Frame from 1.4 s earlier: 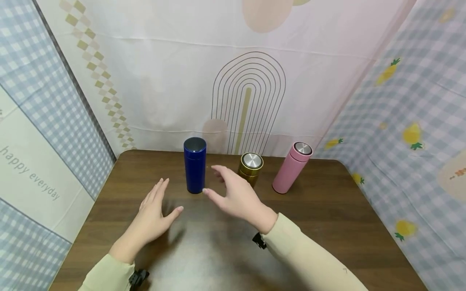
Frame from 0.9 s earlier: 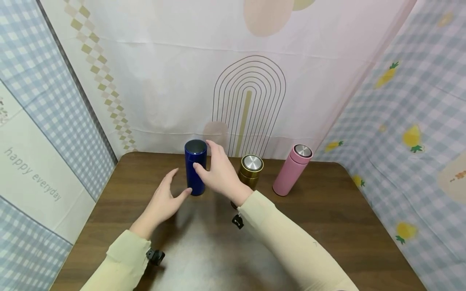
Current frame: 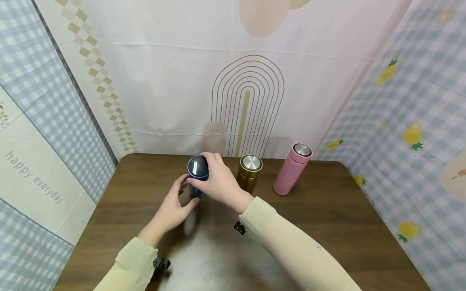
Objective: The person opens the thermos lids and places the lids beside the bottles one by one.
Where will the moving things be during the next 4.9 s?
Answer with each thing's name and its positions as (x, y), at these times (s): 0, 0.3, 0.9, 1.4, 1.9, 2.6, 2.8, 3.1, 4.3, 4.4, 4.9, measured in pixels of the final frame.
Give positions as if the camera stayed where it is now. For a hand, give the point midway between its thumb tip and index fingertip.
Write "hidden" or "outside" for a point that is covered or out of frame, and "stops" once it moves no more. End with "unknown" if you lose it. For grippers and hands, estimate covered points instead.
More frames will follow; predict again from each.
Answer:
blue thermos bottle: (195, 190) (192, 198) (193, 221) (193, 222) (196, 229) (194, 228) (193, 223) (193, 221) (191, 225) (191, 226) (190, 219)
blue thermos lid: (198, 167) (202, 176) (217, 197) (221, 201) (224, 203) (226, 206) (222, 203) (223, 201) (223, 208) (223, 210) (222, 200)
left hand: (195, 186) (197, 193) (202, 217) (197, 218) (206, 228) (206, 228) (200, 221) (196, 219) (200, 225) (200, 226) (195, 217)
right hand: (197, 167) (198, 176) (212, 196) (216, 197) (217, 202) (217, 206) (218, 201) (221, 200) (221, 208) (220, 209) (225, 198)

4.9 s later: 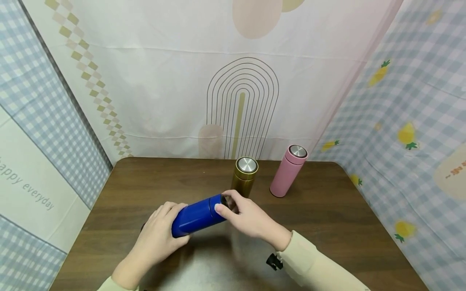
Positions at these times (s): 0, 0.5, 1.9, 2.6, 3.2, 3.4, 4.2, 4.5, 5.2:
right hand: (221, 201) (219, 207) (217, 211) (220, 210) stops

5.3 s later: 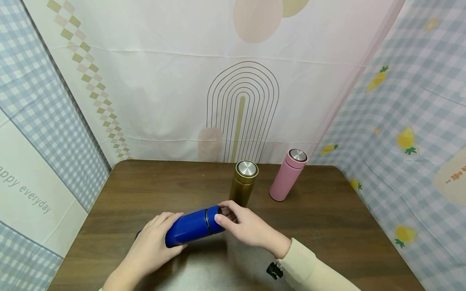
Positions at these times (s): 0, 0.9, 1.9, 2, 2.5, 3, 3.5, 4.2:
right hand: (219, 212) (218, 213) (218, 220) (217, 220) (215, 222) (216, 221) (222, 218) (221, 217)

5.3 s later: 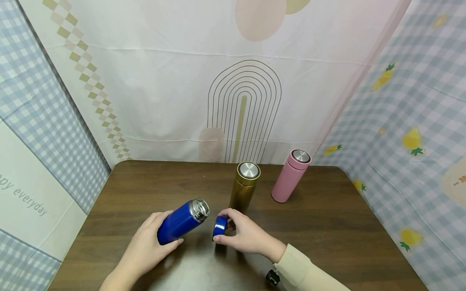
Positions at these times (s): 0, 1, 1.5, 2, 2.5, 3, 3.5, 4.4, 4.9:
blue thermos bottle: (177, 224) (177, 224) (175, 222) (175, 218) (175, 210) (173, 203) (170, 196) (169, 190) (169, 190)
blue thermos lid: (220, 227) (222, 228) (222, 228) (221, 233) (217, 232) (209, 232) (205, 230) (206, 237) (206, 237)
left hand: (180, 225) (181, 225) (180, 224) (179, 220) (179, 212) (178, 202) (176, 197) (170, 209) (192, 211)
right hand: (218, 226) (218, 228) (218, 226) (219, 231) (215, 229) (207, 231) (205, 232) (241, 224) (257, 208)

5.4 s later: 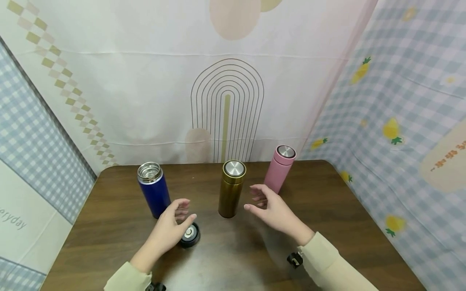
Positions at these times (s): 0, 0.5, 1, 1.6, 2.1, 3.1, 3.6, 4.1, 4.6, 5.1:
gold thermos bottle: (231, 190) (231, 190) (231, 190) (231, 190) (230, 189) (223, 198) (219, 204) (217, 201) (214, 204) (215, 208)
left hand: (195, 209) (210, 202) (219, 198) (223, 198) (224, 199) (224, 207) (225, 215) (218, 212) (210, 212) (211, 216)
right hand: (249, 197) (248, 186) (241, 179) (237, 180) (234, 179) (225, 187) (221, 194) (230, 189) (242, 182) (237, 183)

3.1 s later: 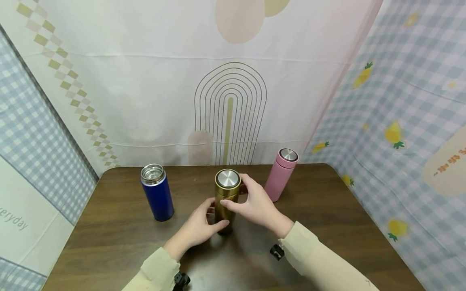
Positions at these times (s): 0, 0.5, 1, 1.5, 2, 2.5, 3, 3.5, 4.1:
gold thermos bottle: (226, 200) (221, 206) (220, 204) (216, 206) (217, 211) (219, 218) (219, 215) (217, 215) (215, 215)
left hand: (226, 209) (228, 218) (221, 214) (212, 214) (213, 218) (219, 232) (220, 222) (216, 219) (215, 222)
right hand: (228, 190) (224, 196) (233, 192) (245, 184) (240, 185) (240, 192) (232, 191) (232, 190) (229, 195)

